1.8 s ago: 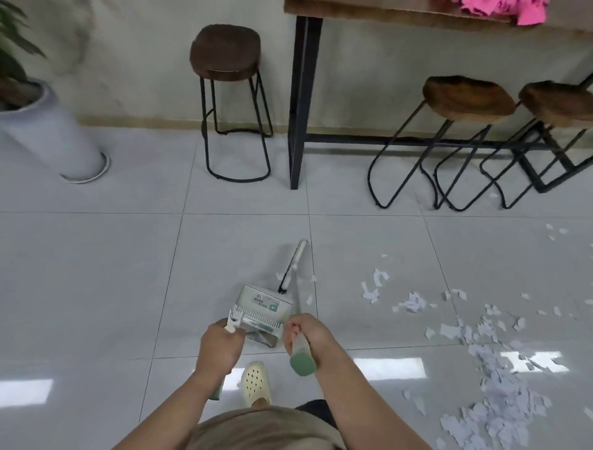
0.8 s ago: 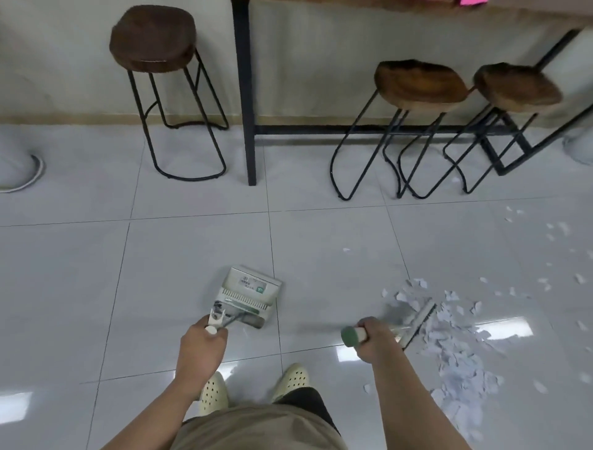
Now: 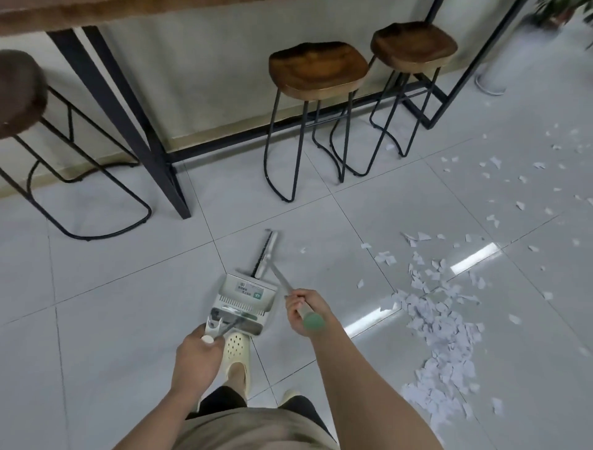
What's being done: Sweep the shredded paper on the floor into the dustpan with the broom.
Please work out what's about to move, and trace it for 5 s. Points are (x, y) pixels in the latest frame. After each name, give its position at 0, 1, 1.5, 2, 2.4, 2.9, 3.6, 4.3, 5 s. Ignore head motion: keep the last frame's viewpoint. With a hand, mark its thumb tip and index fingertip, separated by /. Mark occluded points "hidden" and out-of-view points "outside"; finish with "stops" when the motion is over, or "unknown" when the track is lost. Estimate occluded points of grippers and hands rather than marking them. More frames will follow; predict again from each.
broom with green-tipped handle: (281, 278) (404, 408) (462, 390) (569, 425) outside outside outside outside outside
long-handled white and green dustpan: (242, 304) (329, 275) (405, 316) (451, 322) (487, 344) (506, 343) (552, 337) outside outside
pile of shredded white paper: (443, 343) (443, 343) (472, 333) (496, 318) (501, 305) (501, 305) (570, 326) outside (567, 317)
left hand: (217, 338)/(225, 336) (317, 294)/(319, 298) (376, 310)/(377, 319) (432, 327)/(434, 333) (466, 342)/(465, 349) (489, 333)/(489, 337) (531, 346)/(534, 344) outside outside
right hand: (288, 293)/(293, 294) (400, 390)/(406, 393) (429, 367)/(439, 374) (532, 425)/(546, 448) outside outside (580, 418)/outside outside outside

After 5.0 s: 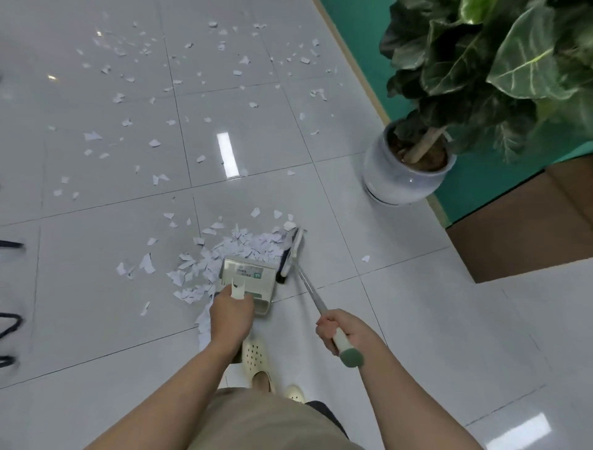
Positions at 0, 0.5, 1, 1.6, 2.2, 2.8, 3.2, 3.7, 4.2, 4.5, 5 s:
broom with green-tipped handle: (310, 290) (371, 272) (375, 245) (340, 125) (187, 278) outside (256, 427) (251, 245) (204, 308) (195, 371) (197, 312)
long-handled white and green dustpan: (246, 285) (263, 251) (310, 233) (316, 219) (280, 373) outside outside (249, 363) (251, 362) (257, 402) outside
pile of shredded white paper: (227, 255) (226, 273) (226, 273) (226, 273) (226, 273) (226, 273) (226, 273) (250, 220) (251, 198) stops
left hand: (246, 295)/(251, 293) (269, 264)/(273, 261) (294, 235)/(298, 237) (257, 109)/(249, 115) (189, 298)/(181, 327) outside outside (248, 410)/(245, 419) (232, 401)/(231, 410) outside outside
right hand: (320, 329)/(333, 322) (369, 299)/(385, 308) (382, 265)/(387, 255) (323, 55)/(334, 57) (184, 274)/(188, 280) outside (265, 407)/(261, 406) (268, 277)/(263, 271) (224, 324)/(226, 313) (216, 369)/(213, 364) (218, 314)/(213, 309)

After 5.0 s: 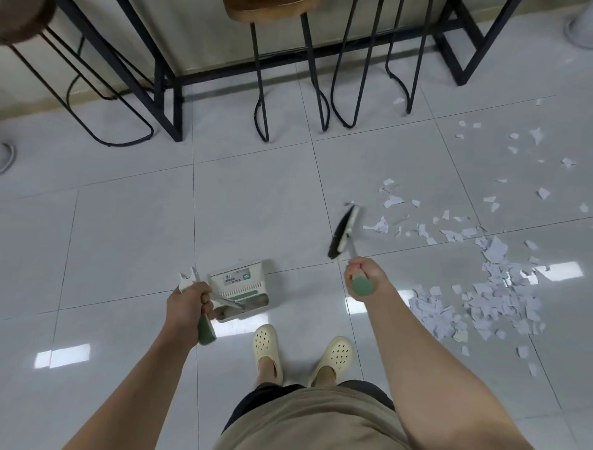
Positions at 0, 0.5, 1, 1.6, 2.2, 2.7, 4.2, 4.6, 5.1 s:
broom with green-tipped handle: (352, 250) (441, 224) (366, 136) (448, 158) outside (542, 265) (569, 187) (562, 149) outside
long-handled white and green dustpan: (235, 292) (296, 243) (326, 164) (361, 127) (498, 138) (563, 156) (583, 129) (579, 116) outside
pile of shredded white paper: (482, 302) (511, 282) (502, 271) (502, 271) (523, 279) (563, 262) stops
left hand: (207, 293)/(202, 293) (276, 244)/(275, 241) (303, 161)/(301, 157) (346, 129)/(347, 124) (489, 137)/(498, 131) (545, 147)/(552, 144) (562, 126)/(575, 127) (557, 103)/(567, 96) (584, 110)/outside
right hand: (349, 268)/(354, 264) (410, 237)/(421, 239) (368, 150)/(376, 151) (437, 171)/(443, 168) (584, 222)/(588, 222) (535, 257)/(536, 255) (577, 197)/(592, 188) (540, 146)/(554, 144) outside

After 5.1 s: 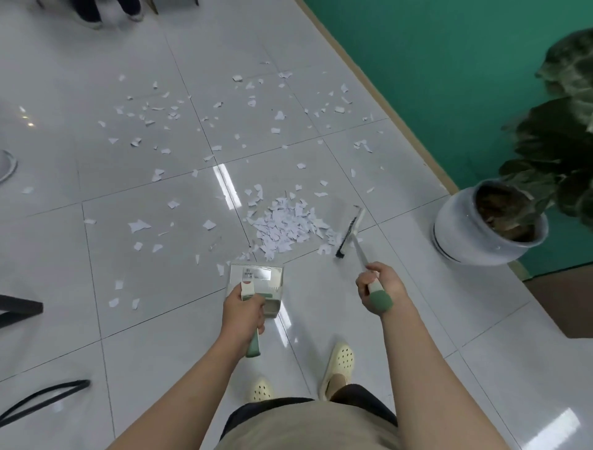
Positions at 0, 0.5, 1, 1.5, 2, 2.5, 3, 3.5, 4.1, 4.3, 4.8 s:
broom with green-tipped handle: (361, 256) (397, 242) (395, 198) (445, 190) (392, 171) (418, 137) (469, 120) (482, 110) (439, 111) (435, 103) (400, 100)
long-handled white and green dustpan: (255, 288) (319, 244) (347, 220) (383, 175) (364, 150) (354, 125) (395, 104) (414, 95) (403, 87) (394, 82) (361, 75)
pile of shredded white paper: (287, 225) (287, 225) (349, 182) (279, 223) stops
left hand: (257, 305)/(261, 295) (309, 262)/(312, 258) (360, 218)/(334, 219) (381, 183)/(384, 178) (351, 152)/(350, 148) (369, 135)/(368, 134) (397, 116)/(399, 112) (409, 109)/(413, 105) (406, 96)/(408, 93) (398, 90)/(398, 86) (366, 83)/(367, 78)
right hand: (363, 271)/(372, 275) (384, 264)/(390, 256) (405, 225)/(413, 220) (442, 202)/(447, 198) (388, 191)/(389, 187) (423, 157)/(426, 153) (459, 133)/(460, 130) (471, 123)/(472, 118) (455, 127)/(451, 127) (448, 119)/(450, 116) (405, 116)/(404, 114)

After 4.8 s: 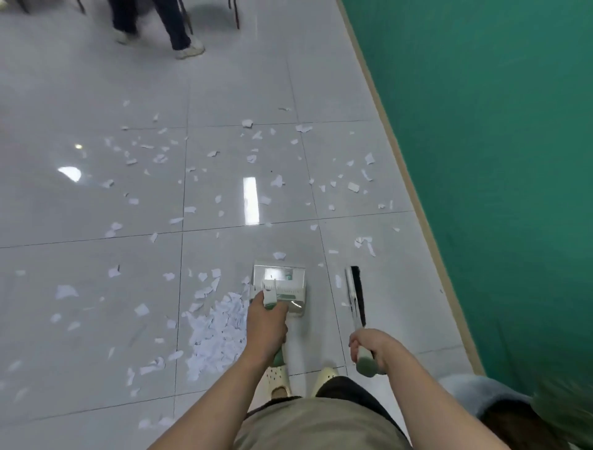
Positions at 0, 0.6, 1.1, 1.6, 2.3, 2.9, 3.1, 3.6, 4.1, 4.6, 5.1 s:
broom with green-tipped handle: (357, 315) (399, 236) (451, 233) (402, 213) (444, 176) (446, 156) (424, 150) (387, 127) (413, 88) (433, 90) (408, 90)
long-handled white and green dustpan: (278, 289) (277, 260) (365, 218) (346, 219) (351, 176) (362, 162) (365, 159) (360, 148) (350, 120) (372, 94) (378, 90)
left hand: (281, 308)/(285, 298) (312, 265)/(310, 259) (370, 248)/(374, 238) (366, 234)/(366, 226) (355, 190)/(359, 183) (368, 174)/(370, 169) (376, 172)/(376, 166) (373, 154)/(368, 151) (358, 120)/(356, 121) (371, 103)/(374, 98) (381, 98)/(382, 94)
right hand: (353, 349)/(350, 349) (404, 263)/(410, 258) (448, 254)/(447, 252) (424, 235)/(428, 229) (445, 199)/(449, 192) (447, 173)/(445, 168) (431, 171)/(429, 167) (409, 140)/(411, 130) (426, 107)/(423, 106) (443, 103)/(442, 99) (423, 103)/(420, 105)

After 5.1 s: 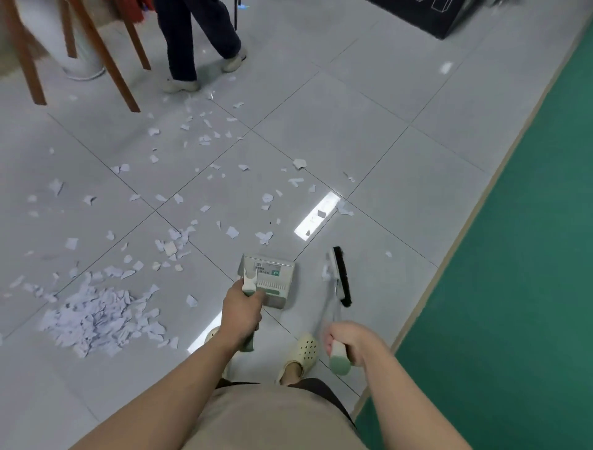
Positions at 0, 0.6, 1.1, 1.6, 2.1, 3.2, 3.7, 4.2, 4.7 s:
broom with green-tipped handle: (336, 308) (345, 256) (428, 265) (407, 241) (348, 210) (430, 153) (344, 183) (305, 142) (366, 83)
long-handled white and green dustpan: (266, 281) (249, 281) (315, 244) (330, 211) (290, 215) (353, 174) (284, 184) (240, 185) (301, 137)
left hand: (258, 293)/(261, 291) (266, 292)/(268, 283) (308, 252)/(311, 249) (317, 222)/(320, 220) (307, 218)/(306, 214) (351, 194)/(354, 187) (293, 185)/(291, 182) (273, 179)/(267, 174) (309, 144)/(305, 137)
right hand: (331, 346)/(326, 343) (359, 290)/(366, 284) (422, 283)/(429, 279) (404, 254)/(405, 255) (363, 240)/(362, 235) (433, 168)/(437, 162) (372, 209)/(369, 213) (337, 159)/(339, 145) (381, 102)/(382, 93)

